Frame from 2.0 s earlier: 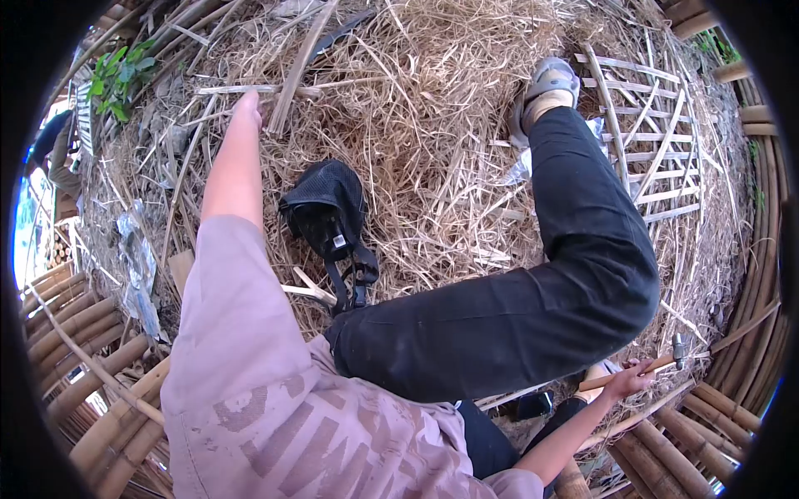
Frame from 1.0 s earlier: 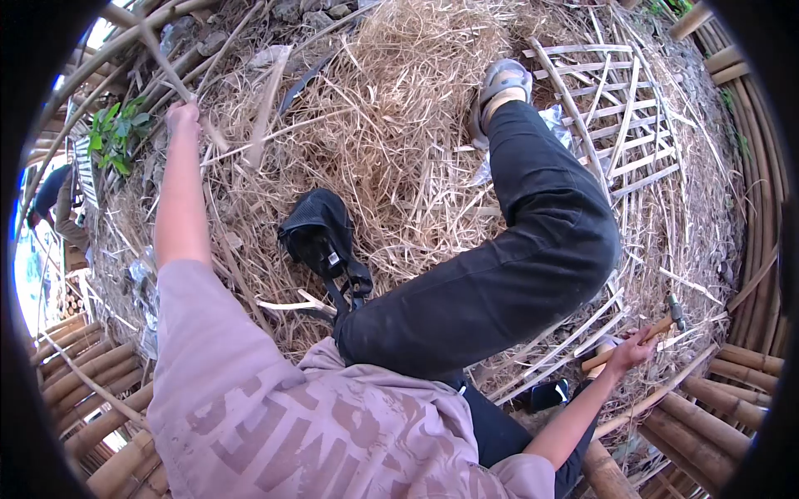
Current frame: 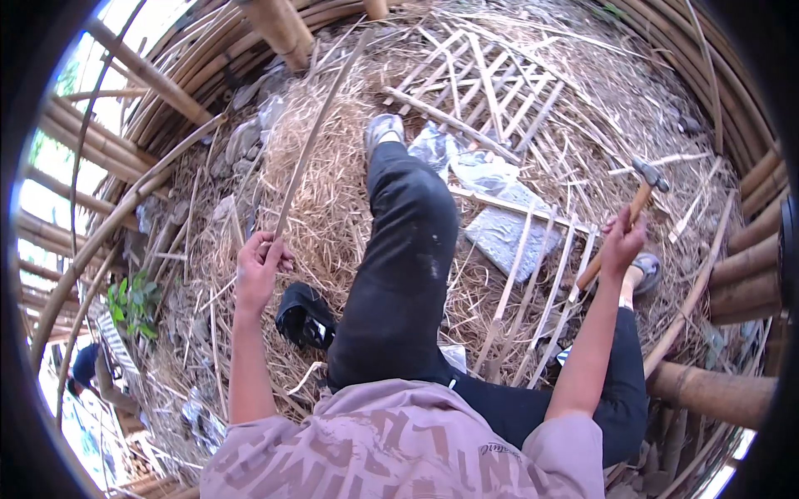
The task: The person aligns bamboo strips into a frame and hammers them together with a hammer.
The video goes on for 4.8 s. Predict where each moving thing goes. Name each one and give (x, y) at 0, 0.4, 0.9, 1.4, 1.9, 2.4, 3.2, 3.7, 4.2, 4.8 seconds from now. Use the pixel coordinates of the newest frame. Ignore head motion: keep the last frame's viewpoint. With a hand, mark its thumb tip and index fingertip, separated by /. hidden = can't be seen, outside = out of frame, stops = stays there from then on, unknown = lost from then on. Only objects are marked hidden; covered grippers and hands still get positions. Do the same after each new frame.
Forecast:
wooden-handled hammer: (621, 228) (630, 224) (629, 227) (623, 234) (616, 235) (613, 236) (607, 238) (605, 245) (592, 269) (596, 264)
loose flat bamboo strip: (303, 162) (312, 104) (503, 200) (479, 258) (476, 270) (480, 271) (476, 275) (482, 273) stops
left hand: (279, 237)/(281, 239) (277, 218)/(302, 228) (498, 234)/(504, 253) (477, 279)/(476, 301) (480, 300)/(468, 307) (483, 308)/(467, 312) (482, 291)/(476, 284) (466, 242)/(458, 230) (468, 201)/(479, 191) (469, 187)/(483, 181)
right hand: (625, 205)/(620, 214) (632, 204)/(624, 217) (638, 204)/(626, 213) (637, 211)/(625, 219) (630, 210)/(617, 220) (626, 211)/(614, 223) (618, 214)/(608, 224) (614, 221)/(608, 235) (597, 244)/(595, 254) (602, 236)/(594, 242)

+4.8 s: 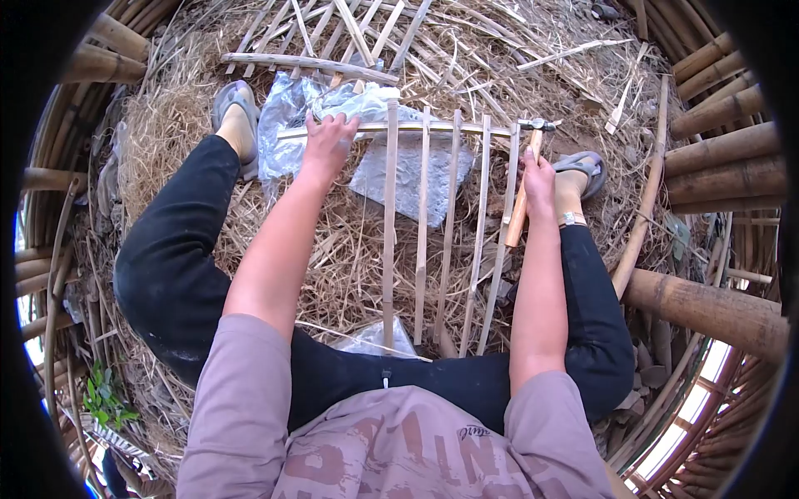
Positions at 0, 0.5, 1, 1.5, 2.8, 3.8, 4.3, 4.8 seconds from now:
wooden-handled hammer: (527, 180) (531, 172) (542, 161) (540, 159) (531, 164) (537, 161) (516, 173) (514, 176)
left hand: (337, 135)/(353, 120) (346, 131)/(347, 101) (396, 197)/(385, 190) (401, 205)/(388, 191) stops
right hand: (527, 145)/(519, 154) (532, 141)/(525, 149) (550, 127)/(537, 137) (548, 126)/(536, 134) (540, 131)/(528, 140) (550, 132)/(537, 140) (521, 146)/(520, 160) (517, 149)/(518, 163)

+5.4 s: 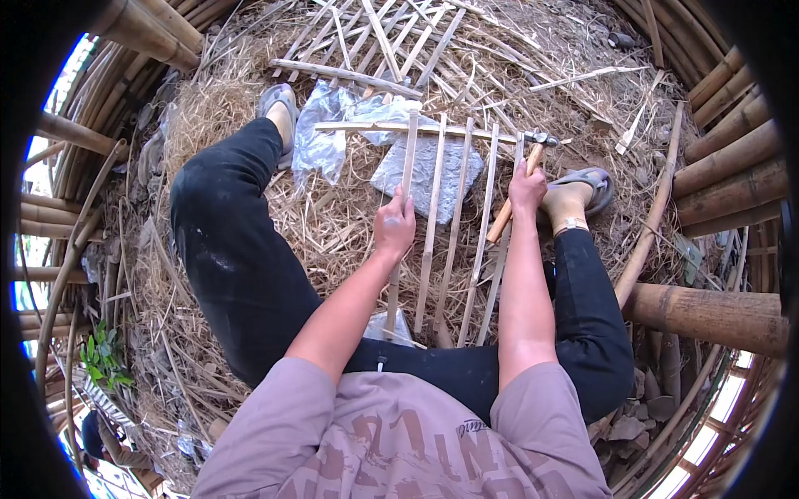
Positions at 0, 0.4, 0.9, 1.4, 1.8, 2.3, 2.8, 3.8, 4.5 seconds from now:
wooden-handled hammer: (519, 185) (518, 185) (518, 185) (517, 184) (515, 194) (516, 193) (522, 183) (523, 179) (530, 165)
loose flat bamboo strip: (402, 220) (402, 221) (402, 220) (401, 218) (403, 223) (402, 224) (401, 225) (368, 186) (235, 210)
left hand: (410, 197)/(398, 185) (414, 195)/(397, 188) (415, 196)/(398, 187) (412, 205)/(397, 185) (412, 196)/(416, 202) (408, 195)/(409, 206) (406, 196)/(406, 208) (349, 160)/(362, 163) (75, 143)/(107, 111)
right hand: (522, 159)/(524, 172) (516, 165)/(522, 176) (515, 165)/(522, 177) (515, 166)/(521, 178) (513, 171)/(520, 182) (515, 170)/(520, 182) (527, 157)/(527, 172) (527, 152)/(528, 168) (532, 135)/(534, 152)

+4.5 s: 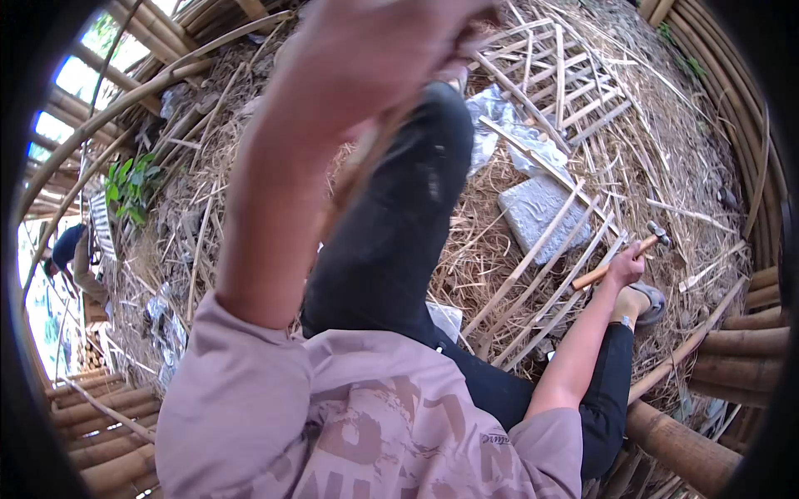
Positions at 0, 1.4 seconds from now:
loose flat bamboo strip: (381, 140) (317, 164)
left hand: outside (249, 292)/(256, 300)

